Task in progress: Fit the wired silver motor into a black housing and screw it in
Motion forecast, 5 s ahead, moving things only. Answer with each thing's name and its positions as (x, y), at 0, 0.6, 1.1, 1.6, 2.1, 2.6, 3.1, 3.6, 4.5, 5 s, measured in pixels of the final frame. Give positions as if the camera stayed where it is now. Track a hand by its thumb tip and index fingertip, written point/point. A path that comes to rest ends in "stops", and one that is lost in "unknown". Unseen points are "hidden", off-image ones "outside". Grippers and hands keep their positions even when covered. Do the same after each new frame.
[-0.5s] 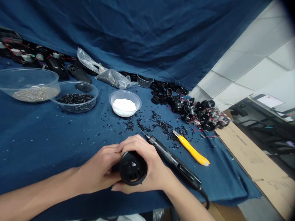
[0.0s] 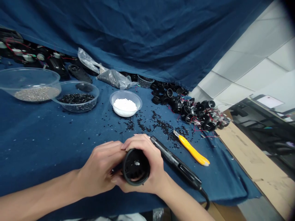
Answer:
round black housing with wired motor: (136, 167) (135, 169) (134, 153) (125, 137) (128, 140) (125, 141) (126, 141) stops
left hand: (126, 165)/(123, 168) (127, 165)/(122, 173) (129, 155)/(126, 160) (135, 152)/(132, 145) (131, 153)/(131, 153) (131, 152)/(129, 153) (133, 151)/(128, 153) (133, 151)/(131, 153) (133, 151)/(129, 152) (129, 148)/(131, 155)
right hand: (114, 182)/(125, 154) (111, 198)/(124, 161) unknown

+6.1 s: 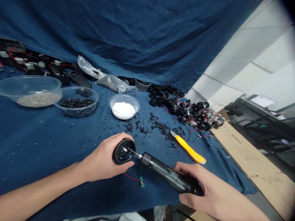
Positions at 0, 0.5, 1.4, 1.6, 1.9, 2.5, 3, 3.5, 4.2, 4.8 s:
round black housing with wired motor: (124, 152) (125, 152) (124, 158) (123, 156) (122, 150) (123, 149) (128, 151) (135, 151) stops
black electric screwdriver: (171, 176) (172, 179) (172, 188) (175, 186) (185, 175) (184, 175) (185, 176) (187, 177) stops
left hand: (131, 161)/(132, 144) (128, 153)/(131, 144) (125, 160)/(130, 154) (123, 159)/(127, 153) (124, 155)/(126, 146) (129, 158)/(131, 146) (133, 162)/(137, 147) (138, 162)/(142, 148) (138, 162)/(142, 149) (139, 161)/(143, 147)
right hand: (183, 197)/(172, 173) (184, 206)/(168, 169) (190, 219)/(167, 172) (190, 211)/(172, 172) (192, 186)/(181, 162) (190, 185)/(180, 163) (190, 188)/(179, 164) (189, 187)/(179, 163) (191, 187)/(180, 163) (190, 189)/(179, 165)

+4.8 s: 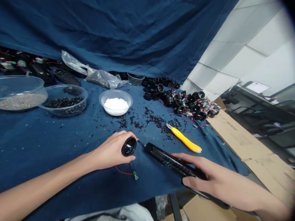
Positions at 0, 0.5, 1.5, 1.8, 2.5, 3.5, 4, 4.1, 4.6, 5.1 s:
black electric screwdriver: (180, 168) (180, 168) (180, 169) (180, 169) (179, 169) (177, 181) (176, 181) (176, 181) (173, 179) (170, 178)
left hand: (134, 156)/(137, 142) (134, 156)/(137, 142) (135, 156)/(137, 142) (136, 155)/(136, 141) (136, 154)/(136, 139) (132, 152)/(134, 139) (129, 150)/(134, 141) stops

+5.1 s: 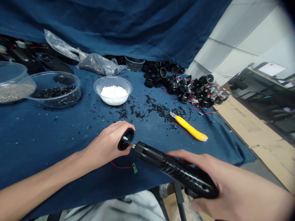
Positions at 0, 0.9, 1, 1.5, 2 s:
round black housing with wired motor: (126, 139) (125, 142) (125, 143) (118, 130) (118, 134)
black electric screwdriver: (175, 169) (172, 173) (171, 174) (177, 150) (153, 128)
left hand: (128, 142)/(134, 134) (126, 147)/(132, 139) (126, 149)/(132, 141) (130, 141)/(130, 127) (117, 135)/(129, 128)
right hand: (200, 199)/(168, 156) (197, 198)/(165, 160) (198, 198)/(164, 161) (188, 168)/(178, 144) (149, 131)/(143, 121)

